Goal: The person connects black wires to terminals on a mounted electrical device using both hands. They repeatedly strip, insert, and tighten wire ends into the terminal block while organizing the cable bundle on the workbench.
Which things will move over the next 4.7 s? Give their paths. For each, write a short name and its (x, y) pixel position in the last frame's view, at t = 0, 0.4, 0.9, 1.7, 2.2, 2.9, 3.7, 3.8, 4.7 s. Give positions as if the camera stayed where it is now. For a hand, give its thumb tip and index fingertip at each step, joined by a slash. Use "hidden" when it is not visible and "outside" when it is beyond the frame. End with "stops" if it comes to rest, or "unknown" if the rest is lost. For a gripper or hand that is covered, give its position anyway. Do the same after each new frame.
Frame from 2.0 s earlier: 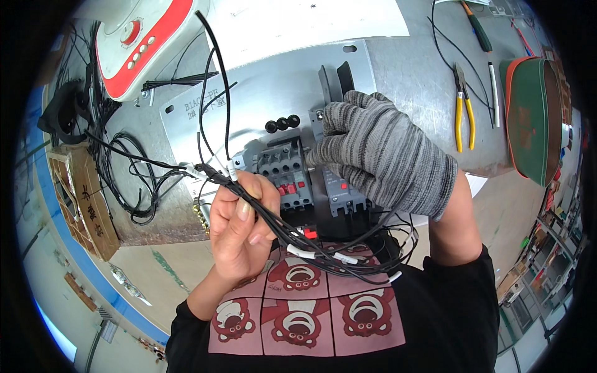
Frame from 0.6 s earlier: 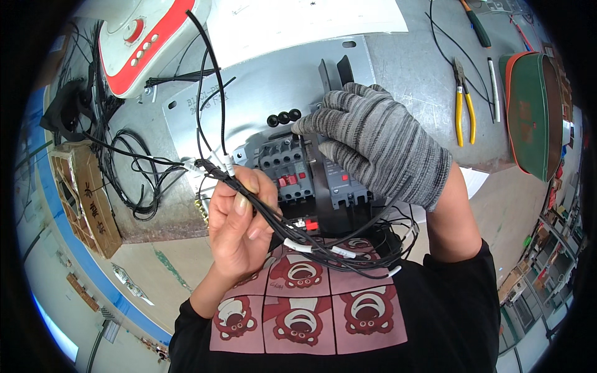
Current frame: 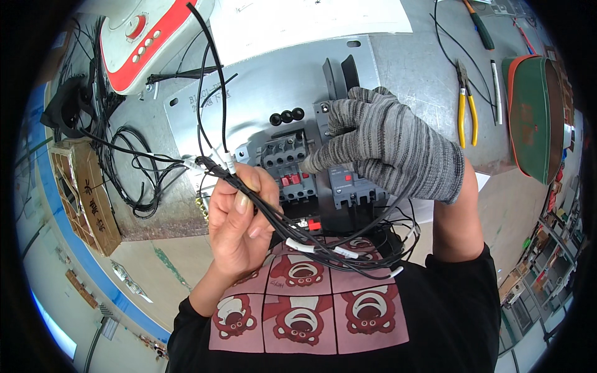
black wire bundle with white labels: (257, 201) (260, 201) (256, 209) (256, 192) (256, 172) (258, 184) (228, 189) (229, 189) (258, 163)
left hand: (244, 196)/(255, 185) (244, 197)/(253, 189) (240, 204)/(247, 198) (236, 193)/(250, 183) (240, 169)/(251, 177) (242, 172)/(257, 177) (207, 177)/(226, 183) (205, 171)/(226, 176) (235, 163)/(250, 173)
right hand: (347, 161)/(319, 156) (344, 163)/(324, 151) (356, 187)/(337, 180) (356, 154)/(341, 136) (413, 211)/(405, 191) (356, 225)/(345, 195) (384, 227)/(368, 191) (399, 229)/(375, 189) (417, 196)/(422, 163)

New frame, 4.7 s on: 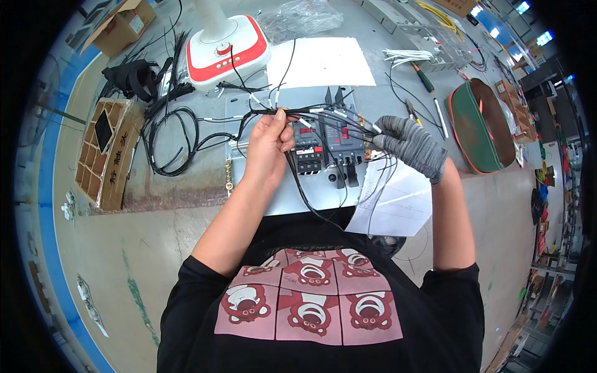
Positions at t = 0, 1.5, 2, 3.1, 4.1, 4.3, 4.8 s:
black wire bundle with white labels: (291, 113) (290, 128) (286, 136) (288, 139) (294, 139) stops
left hand: (280, 110)/(284, 120) (283, 126)/(289, 126) (277, 134)/(282, 131) (282, 135)/(288, 135) (287, 132)/(291, 132) stops
right hand: (376, 139)/(377, 129) (387, 125)/(383, 119) (352, 154)/(349, 143) (390, 135)/(391, 127) (404, 96)/(404, 91) (401, 105)/(398, 99) (370, 114)/(367, 105)

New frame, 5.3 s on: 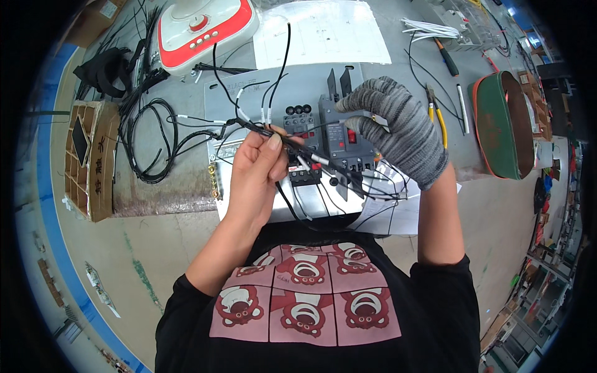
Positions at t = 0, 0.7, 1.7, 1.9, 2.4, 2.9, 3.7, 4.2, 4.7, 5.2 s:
black wire bundle with white labels: (285, 141) (283, 152) (286, 147) (285, 154) (279, 152) stops
left hand: (276, 137)/(283, 136) (274, 148)/(280, 143) (278, 144)/(284, 138) (276, 151)/(285, 147) (277, 148)/(280, 151) (276, 154)/(284, 154) (274, 153)/(280, 153) stops
right hand: (355, 124)/(348, 105) (329, 141)/(316, 112) (382, 87)/(380, 87) stops

